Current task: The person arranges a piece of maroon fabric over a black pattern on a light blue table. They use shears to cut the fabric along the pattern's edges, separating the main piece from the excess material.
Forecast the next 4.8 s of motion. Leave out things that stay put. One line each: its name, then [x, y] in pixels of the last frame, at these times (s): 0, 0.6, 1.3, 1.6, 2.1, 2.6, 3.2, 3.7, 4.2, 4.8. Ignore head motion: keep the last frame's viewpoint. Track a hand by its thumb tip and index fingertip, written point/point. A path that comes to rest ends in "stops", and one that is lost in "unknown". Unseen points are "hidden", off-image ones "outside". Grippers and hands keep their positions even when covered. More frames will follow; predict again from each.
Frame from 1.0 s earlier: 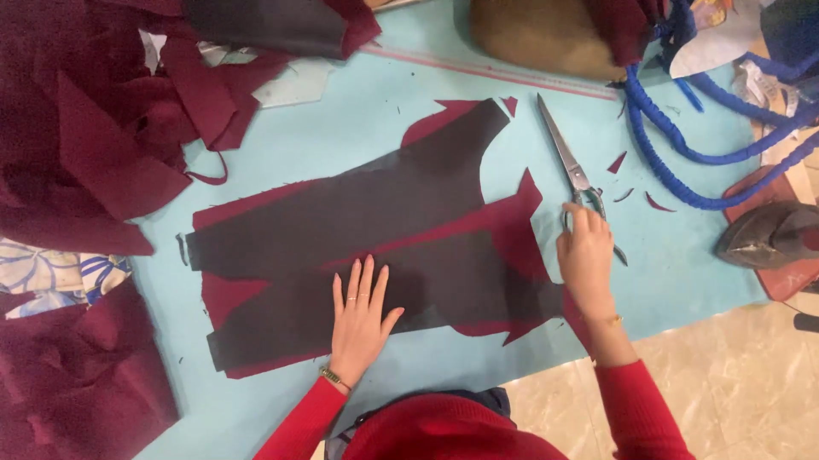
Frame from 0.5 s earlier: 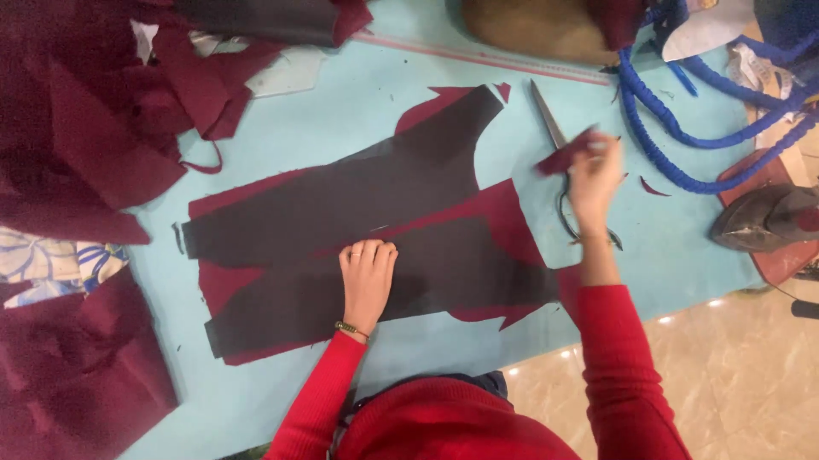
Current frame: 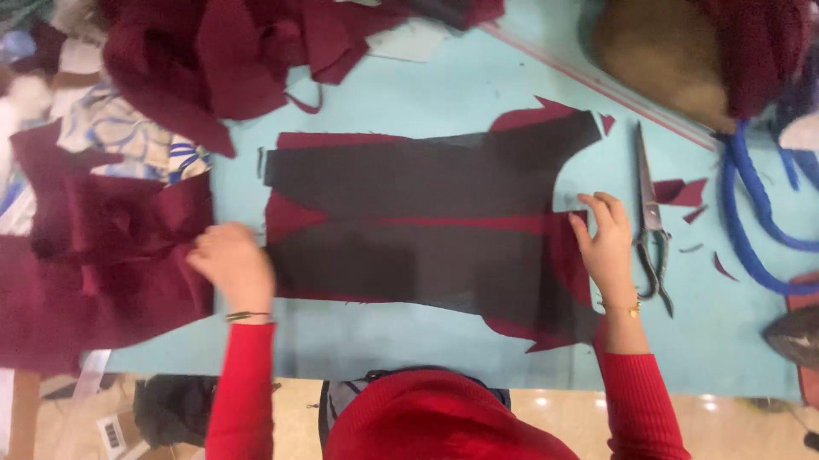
maroon fabric panel with black backing: [429, 176] [432, 178] [436, 171] [430, 166] [450, 230] [435, 260] [430, 264] [430, 264] [421, 265] [420, 270]
left hand: [244, 232]/[226, 231] [278, 185]/[252, 168] [298, 144]/[295, 137] [300, 135]/[293, 135] [289, 214]/[291, 213] [299, 263]/[279, 237] [284, 268]/[268, 243] [288, 259]/[259, 235] [280, 266]/[240, 246] [276, 280]/[236, 264]
right hand: [573, 217]/[581, 197] [562, 200]/[567, 169] [564, 141]/[612, 136] [552, 144]/[573, 139] [619, 249]/[624, 252] [579, 308]/[598, 295] [568, 310]/[586, 299] [576, 298]/[585, 289] [545, 261]/[558, 247] [551, 256]/[565, 247]

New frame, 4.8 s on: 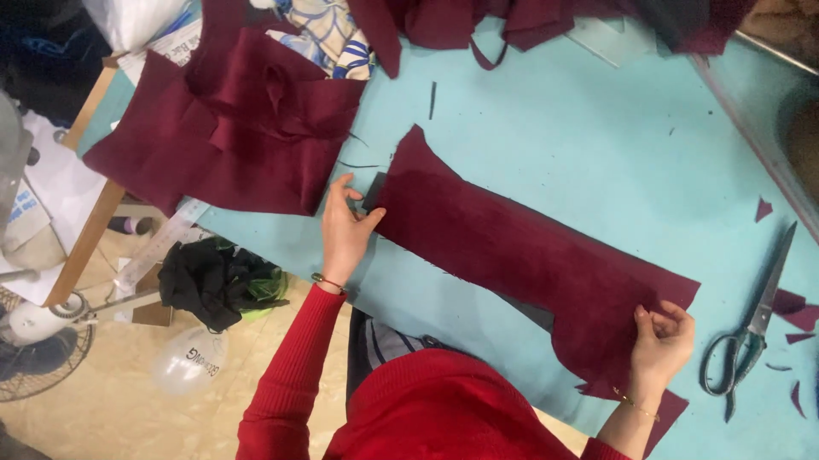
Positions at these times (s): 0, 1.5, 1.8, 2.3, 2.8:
maroon fabric panel with black backing: [505, 262] [527, 257] [543, 266] [557, 270] [576, 275]
left hand: [382, 209]/[353, 177] [440, 243]/[439, 216] [538, 311]/[550, 294] [593, 369]/[614, 354] [604, 370]/[621, 357]
right hand: [643, 308]/[663, 305] [635, 341]/[664, 340] [641, 391]/[682, 392] [639, 385]/[651, 397] [648, 392]/[655, 399]

